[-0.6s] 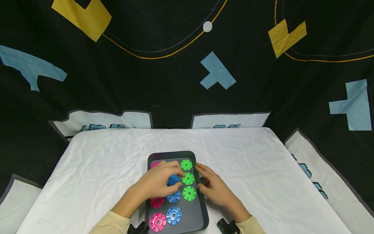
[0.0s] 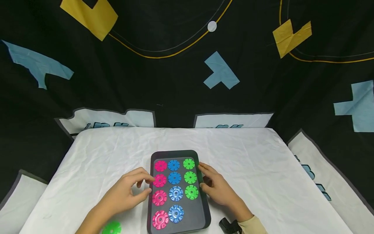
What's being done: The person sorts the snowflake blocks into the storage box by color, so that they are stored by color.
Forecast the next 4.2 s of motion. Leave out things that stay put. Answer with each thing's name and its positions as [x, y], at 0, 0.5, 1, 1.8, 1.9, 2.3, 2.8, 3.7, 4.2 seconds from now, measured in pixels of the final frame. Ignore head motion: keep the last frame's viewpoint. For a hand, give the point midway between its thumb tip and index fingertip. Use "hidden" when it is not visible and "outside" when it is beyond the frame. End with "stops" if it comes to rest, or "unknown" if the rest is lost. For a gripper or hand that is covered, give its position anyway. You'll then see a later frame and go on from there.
green snowflake block: [112, 229] [112, 229] [112, 230] [114, 226] [116, 225] [123, 213] [140, 200] [192, 198] [195, 207]
left hand: [150, 185] [128, 213] [118, 231] [115, 227] [114, 224] [121, 213] [137, 201] [188, 199] [192, 208]

